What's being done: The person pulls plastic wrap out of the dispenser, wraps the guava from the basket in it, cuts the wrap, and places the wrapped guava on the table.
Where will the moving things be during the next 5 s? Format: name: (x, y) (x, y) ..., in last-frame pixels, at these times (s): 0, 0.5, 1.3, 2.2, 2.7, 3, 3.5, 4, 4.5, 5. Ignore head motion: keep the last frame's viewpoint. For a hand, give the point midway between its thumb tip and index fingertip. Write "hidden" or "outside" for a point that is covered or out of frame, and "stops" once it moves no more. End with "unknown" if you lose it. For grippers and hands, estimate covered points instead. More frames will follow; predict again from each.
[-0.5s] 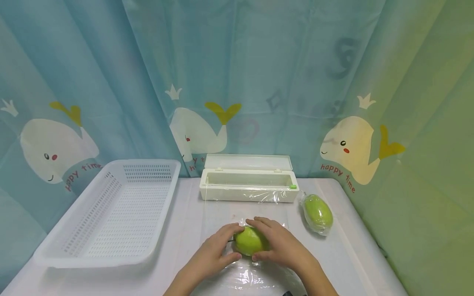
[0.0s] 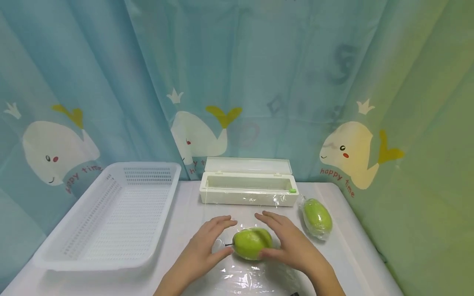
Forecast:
clear plastic wrap sheet: (247, 253) (247, 253) (247, 252) (247, 251) (248, 235) (246, 231) (247, 229) stops
left hand: (235, 238) (215, 275) (201, 292) (200, 292) (201, 267) (200, 247) (261, 239) (263, 233) (260, 226) (260, 223)
right hand: (258, 236) (282, 258) outside (297, 288) (298, 256) (290, 240) (285, 236) (288, 232) (293, 222) (264, 245)

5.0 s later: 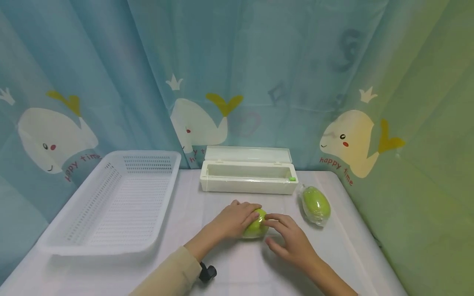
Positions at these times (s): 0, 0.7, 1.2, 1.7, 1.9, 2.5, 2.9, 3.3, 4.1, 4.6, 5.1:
green guava: (252, 224) (250, 219) (250, 217) (251, 215) (250, 213) (251, 209) (250, 208) (250, 205) (250, 200) stops
clear plastic wrap sheet: (250, 215) (250, 215) (250, 213) (251, 211) (250, 209) (251, 205) (250, 205) (250, 203) (250, 197) stops
left hand: (260, 211) (257, 203) (245, 221) (248, 219) (247, 217) (245, 211) (245, 210) (244, 206) (245, 199) stops
right hand: (265, 233) (258, 225) (258, 221) (258, 220) (257, 218) (257, 210) (257, 209) (257, 206) (255, 200) (252, 198) (252, 197)

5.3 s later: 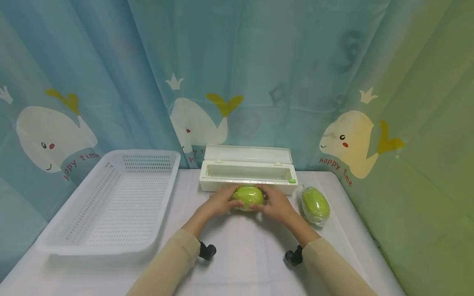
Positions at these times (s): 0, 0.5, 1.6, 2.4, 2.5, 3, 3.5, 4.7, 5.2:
left hand: (244, 196) (243, 195) (245, 195) (251, 198) (256, 199) (256, 197) (253, 197) (229, 190) (226, 191)
right hand: (251, 196) (251, 196) (251, 196) (254, 197) (257, 196) (271, 200) (264, 188) (260, 189) (260, 190)

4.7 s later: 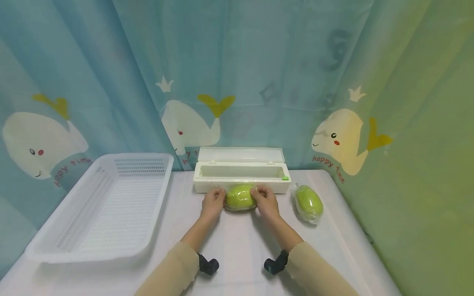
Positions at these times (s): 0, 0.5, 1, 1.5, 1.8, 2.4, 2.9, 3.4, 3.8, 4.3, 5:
small green slide cutter: (285, 178) (285, 178) (285, 178) (284, 179) (283, 177) (271, 178) hidden hidden hidden (198, 176) (198, 176)
left hand: (223, 191) (220, 192) (199, 188) (203, 180) (203, 181) (203, 181) (203, 181) (203, 181) (200, 184) (199, 190) (248, 196)
right hand: (254, 189) (254, 190) (271, 187) (288, 179) (284, 177) (269, 179) (257, 178) (223, 178) (195, 179) (237, 178) (248, 198)

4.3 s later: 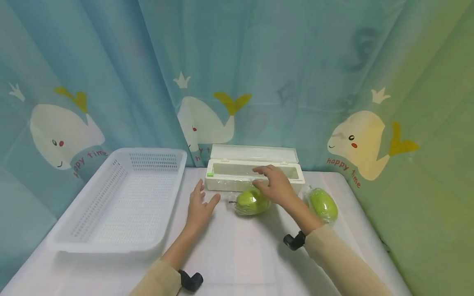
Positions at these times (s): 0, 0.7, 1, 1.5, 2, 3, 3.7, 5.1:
green guava: (253, 201) (257, 204) (257, 203) (256, 199) (256, 202) (255, 203) (254, 208) (253, 213)
clear plastic wrap sheet: (252, 197) (257, 203) (256, 202) (256, 199) (256, 202) (255, 203) (254, 208) (253, 213)
left hand: (211, 187) (261, 197) (257, 200) (256, 197) (263, 206) (256, 212) (250, 197) (246, 193)
right hand: (250, 178) (261, 198) (262, 201) (258, 211) (266, 208) (261, 217) (257, 207) (254, 217)

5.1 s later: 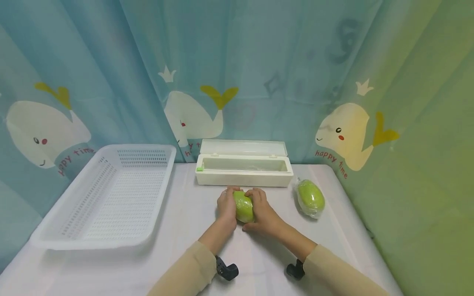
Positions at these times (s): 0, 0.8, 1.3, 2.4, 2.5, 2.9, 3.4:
green guava: (243, 206) (242, 208) (240, 210) (250, 211) (252, 212) (260, 214) (275, 208)
clear plastic wrap sheet: (243, 206) (242, 208) (240, 210) (250, 211) (252, 212) (260, 214) (275, 208)
left hand: (235, 187) (235, 189) (231, 192) (236, 189) (236, 186) (239, 184) (254, 193)
right hand: (244, 211) (235, 211) (234, 213) (263, 209) (264, 208) (265, 212) (284, 203)

